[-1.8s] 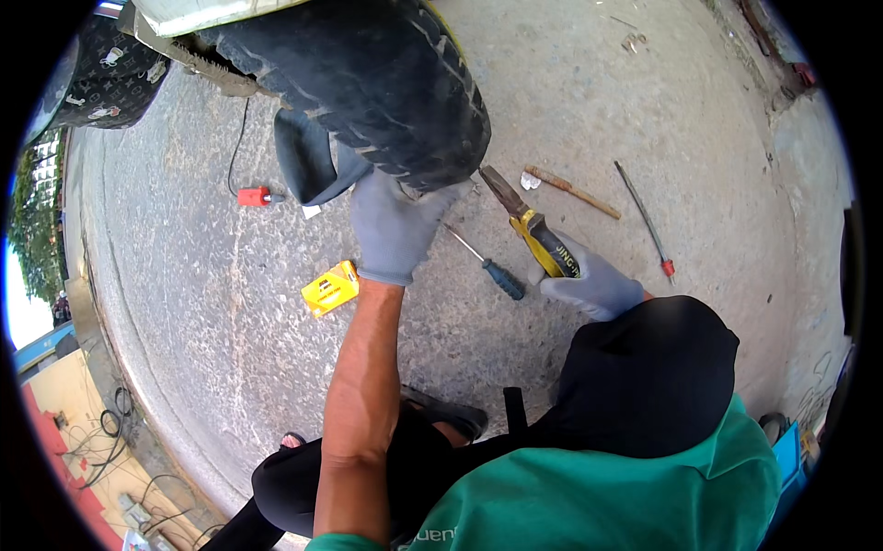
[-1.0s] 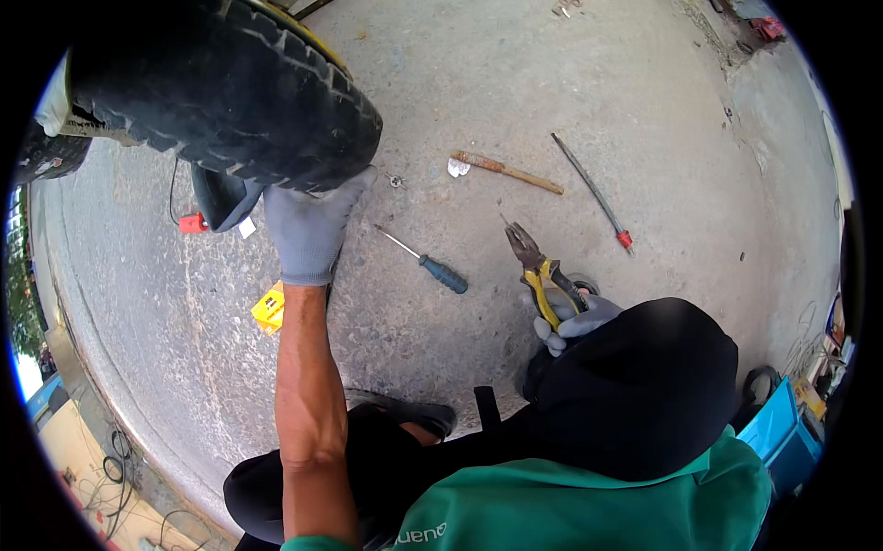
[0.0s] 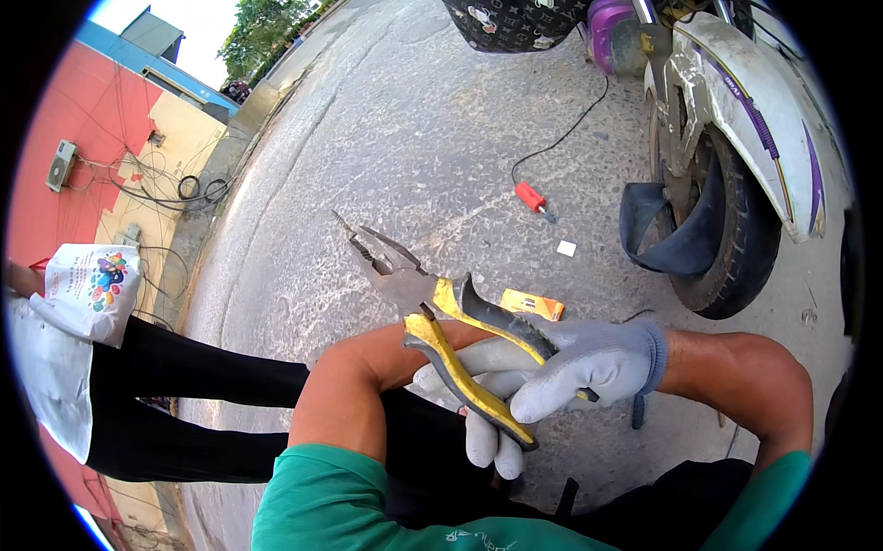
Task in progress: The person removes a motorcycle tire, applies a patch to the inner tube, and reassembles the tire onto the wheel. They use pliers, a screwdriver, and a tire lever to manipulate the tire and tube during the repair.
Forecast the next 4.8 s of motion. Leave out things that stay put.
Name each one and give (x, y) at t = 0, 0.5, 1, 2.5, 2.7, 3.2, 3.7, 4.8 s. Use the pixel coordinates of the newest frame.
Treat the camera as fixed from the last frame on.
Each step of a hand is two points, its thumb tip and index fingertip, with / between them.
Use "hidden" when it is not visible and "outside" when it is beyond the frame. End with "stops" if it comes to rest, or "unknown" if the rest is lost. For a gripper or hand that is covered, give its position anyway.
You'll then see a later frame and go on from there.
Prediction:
yellow and black pliers: (439, 306) (264, 340) (253, 367) (362, 364) (517, 332) (609, 368) (611, 366) (613, 381)
small thin nail: (341, 222) (162, 268) (138, 284) hidden hidden hidden hidden hidden
left hand: (481, 361)/(484, 345) (400, 364)/(415, 348) (258, 323)/(275, 331) (481, 315)/(500, 299) (578, 328)/(584, 316) (530, 318)/(529, 299) (550, 320)/(553, 303) (599, 259)/(623, 222)
right hand: (513, 411)/(436, 384) (348, 447)/(338, 416) (342, 492)/(341, 450) (427, 443)/(414, 398) (544, 396)/(522, 359) (605, 390)/(607, 395) (618, 387)/(625, 389) (623, 395)/(629, 392)

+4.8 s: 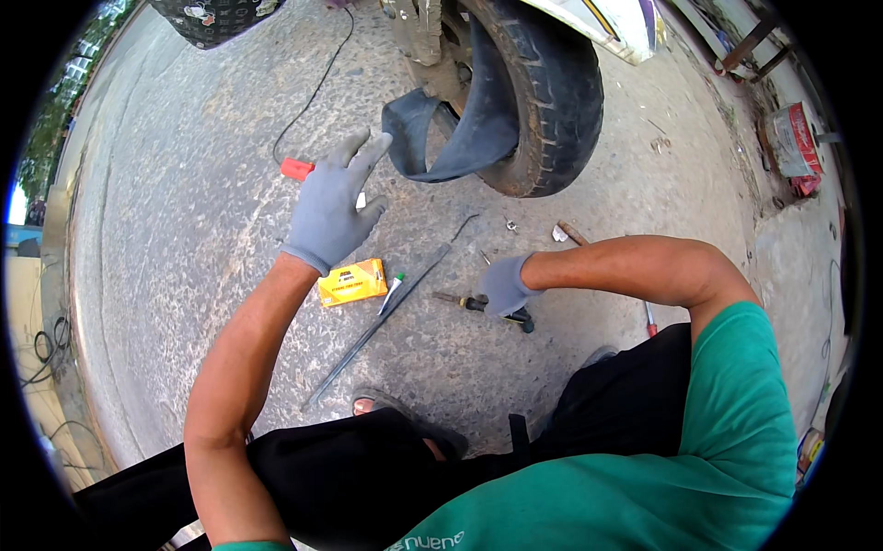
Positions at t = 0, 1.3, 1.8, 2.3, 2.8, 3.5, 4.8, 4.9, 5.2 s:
yellow and black pliers: (472, 303) (479, 286) stops
black rubber inner tube: (425, 146) (398, 133) (402, 115) (410, 108) (418, 108) (410, 108) (402, 127) (404, 127) (395, 130)
small tire repair patch: (362, 201) (362, 201) (362, 201) (362, 201) (362, 201) (362, 201) (348, 230) (347, 232) (343, 220)
left hand: (377, 202)/(382, 149) (361, 156)/(373, 141) (362, 95)/(375, 88) (359, 90)/(368, 69) (346, 288)/(347, 277) (347, 238)/(337, 228) (347, 230)/(349, 220) (349, 233)/(351, 221) (340, 223)/(344, 211)
right hand: (491, 310)/(495, 302) (446, 143)/(431, 128) (432, 144)/(436, 137) (424, 132)/(429, 120) (436, 137)/(433, 117) (431, 142)/(424, 117) (451, 157)/(420, 125) (454, 157)/(421, 125) (458, 158)/(422, 127)

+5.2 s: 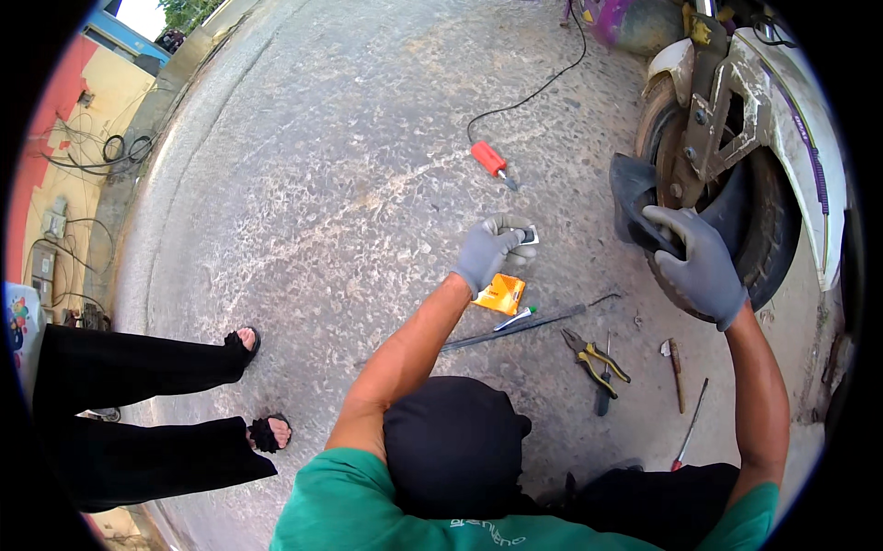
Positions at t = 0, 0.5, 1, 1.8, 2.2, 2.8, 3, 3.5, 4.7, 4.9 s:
small tire repair patch: (527, 236) (542, 234) (582, 273) (577, 276) (577, 273) (575, 272) (574, 271) (574, 273) (587, 266) (588, 266)
left hand: (518, 234)/(525, 226) (525, 230)/(532, 208) (562, 271)/(577, 231) (559, 271)/(575, 235) (558, 267)/(571, 232) (557, 263)/(564, 232) (555, 260)/(562, 230) (556, 263)/(565, 230) (575, 294)/(580, 256) (569, 290)/(574, 258)
right hand: (666, 258)/(654, 213) (646, 252)/(647, 218) (602, 284)/(597, 272) (587, 290)/(592, 288) (582, 285)/(589, 290) (594, 252)/(589, 291) (595, 254)/(587, 278) (586, 278)/(580, 275) (591, 257)/(582, 266) (593, 255)/(582, 269)

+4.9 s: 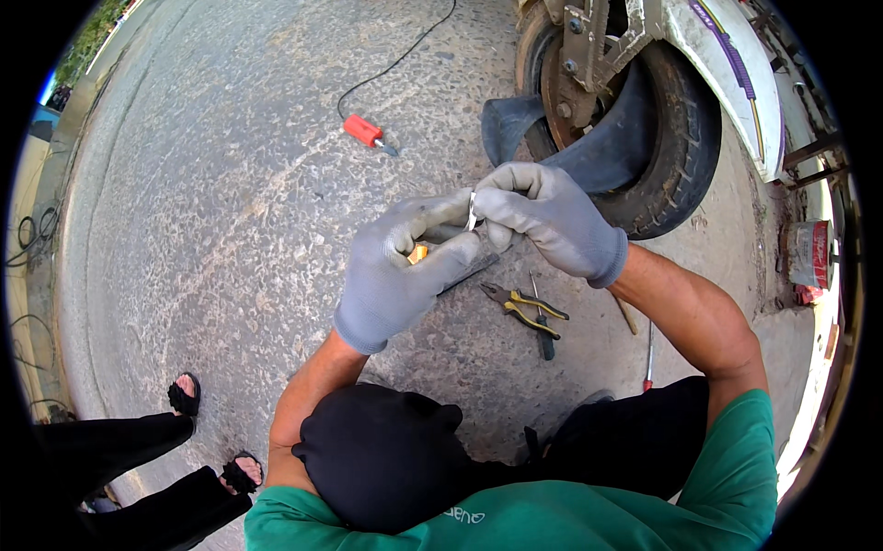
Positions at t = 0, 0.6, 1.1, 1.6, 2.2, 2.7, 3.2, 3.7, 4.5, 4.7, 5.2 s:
black rubber inner tube: (515, 132) (515, 132) (515, 132) (515, 132) (515, 132) (515, 132) (515, 132) (515, 132) (524, 143) (549, 122) (564, 122)
small tire repair patch: (472, 212) (469, 212) (469, 216) (468, 214) (464, 218) (461, 223) (436, 226) (415, 219) (430, 221) (421, 189) (518, 118)
foil patch backing: hidden hidden hidden hidden hidden hidden (485, 234) (446, 387) hidden hidden hidden
left hand: (463, 244)/(461, 207) (461, 233)/(459, 214) (451, 235)/(461, 225) (465, 243)/(463, 220) (455, 241)/(454, 235) (445, 242)/(446, 234) (407, 230)/(416, 225) (387, 222)/(393, 217) (404, 222)/(409, 217) (391, 189)/(397, 186) (496, 115)/(486, 117)
right hand: (477, 198)/(472, 217) (473, 201)/(470, 216) (476, 212)/(474, 221) (474, 224)/(473, 230) (468, 232)/(470, 236) (469, 236)/(470, 241) (507, 231)/(505, 235) (515, 264)/(501, 246) (579, 191)/(562, 180) (576, 164)/(556, 154) (595, 159)/(552, 129)

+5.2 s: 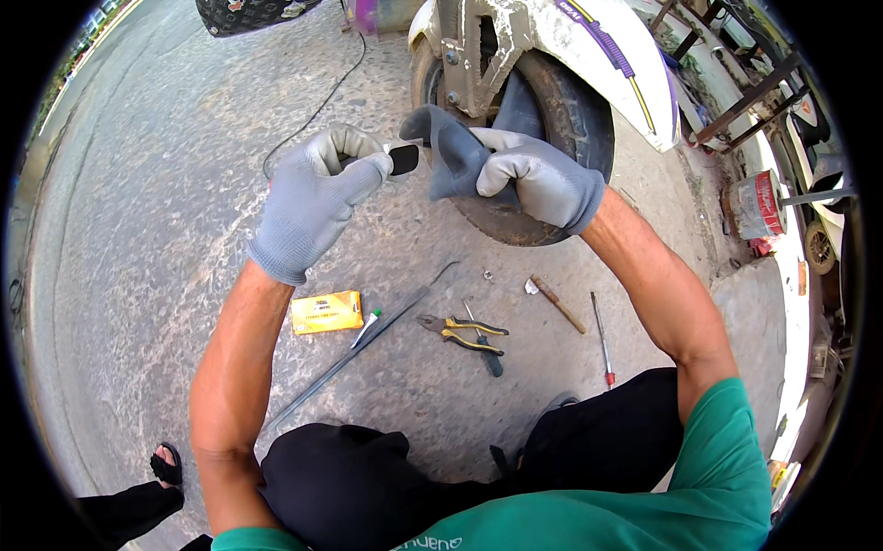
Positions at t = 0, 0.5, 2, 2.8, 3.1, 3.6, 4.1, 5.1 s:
black rubber inner tube: (447, 153) (455, 160) (458, 166) (466, 163) (469, 163) (448, 165) (445, 168) (482, 167)
small tire repair patch: (403, 160) (428, 137) (437, 141) hidden hidden (440, 153) (436, 158) hidden
left hand: (380, 162)/(374, 164) (409, 143)/(401, 142) (416, 155)/(410, 156) (431, 167)/(430, 160) (441, 171)/(436, 167) (414, 107)/(393, 115) (429, 91)/(417, 107) (481, 125)/(466, 123)
right hand: (483, 180)/(442, 161) (480, 195)/(440, 166) (468, 200)/(436, 173) (462, 199)/(434, 172) (462, 199)/(436, 177) (464, 197)/(430, 162) (461, 197)/(427, 166) (456, 206)/(432, 174)

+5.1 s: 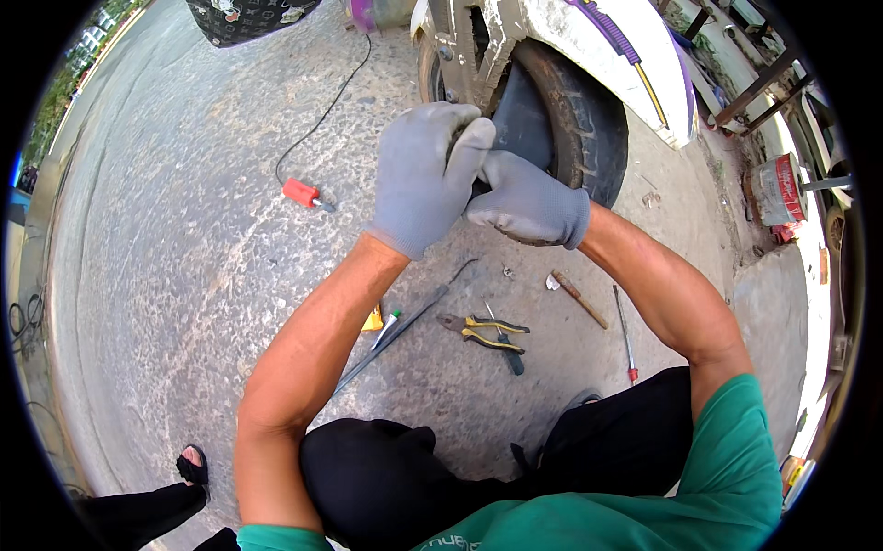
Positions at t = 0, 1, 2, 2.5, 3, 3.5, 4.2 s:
black rubber inner tube: (483, 172) (445, 170) (441, 166) (439, 175) (442, 169) (468, 171) (452, 172)
small tire repair patch: hidden (444, 172) (443, 169) (442, 173) (444, 153) (470, 157) (458, 164)
left hand: (482, 124)/(468, 121) (436, 139)/(451, 169) (436, 139)/(443, 157) (437, 145)/(441, 160) (398, 176)/(422, 195) (459, 342)/(455, 324) (423, 342)/(415, 330)
right hand: (464, 209)/(438, 176) (449, 181)/(444, 181) (452, 191)/(435, 173) (455, 198)/(439, 178) (440, 172)/(434, 173) (459, 167)/(473, 200) (452, 167)/(444, 171)

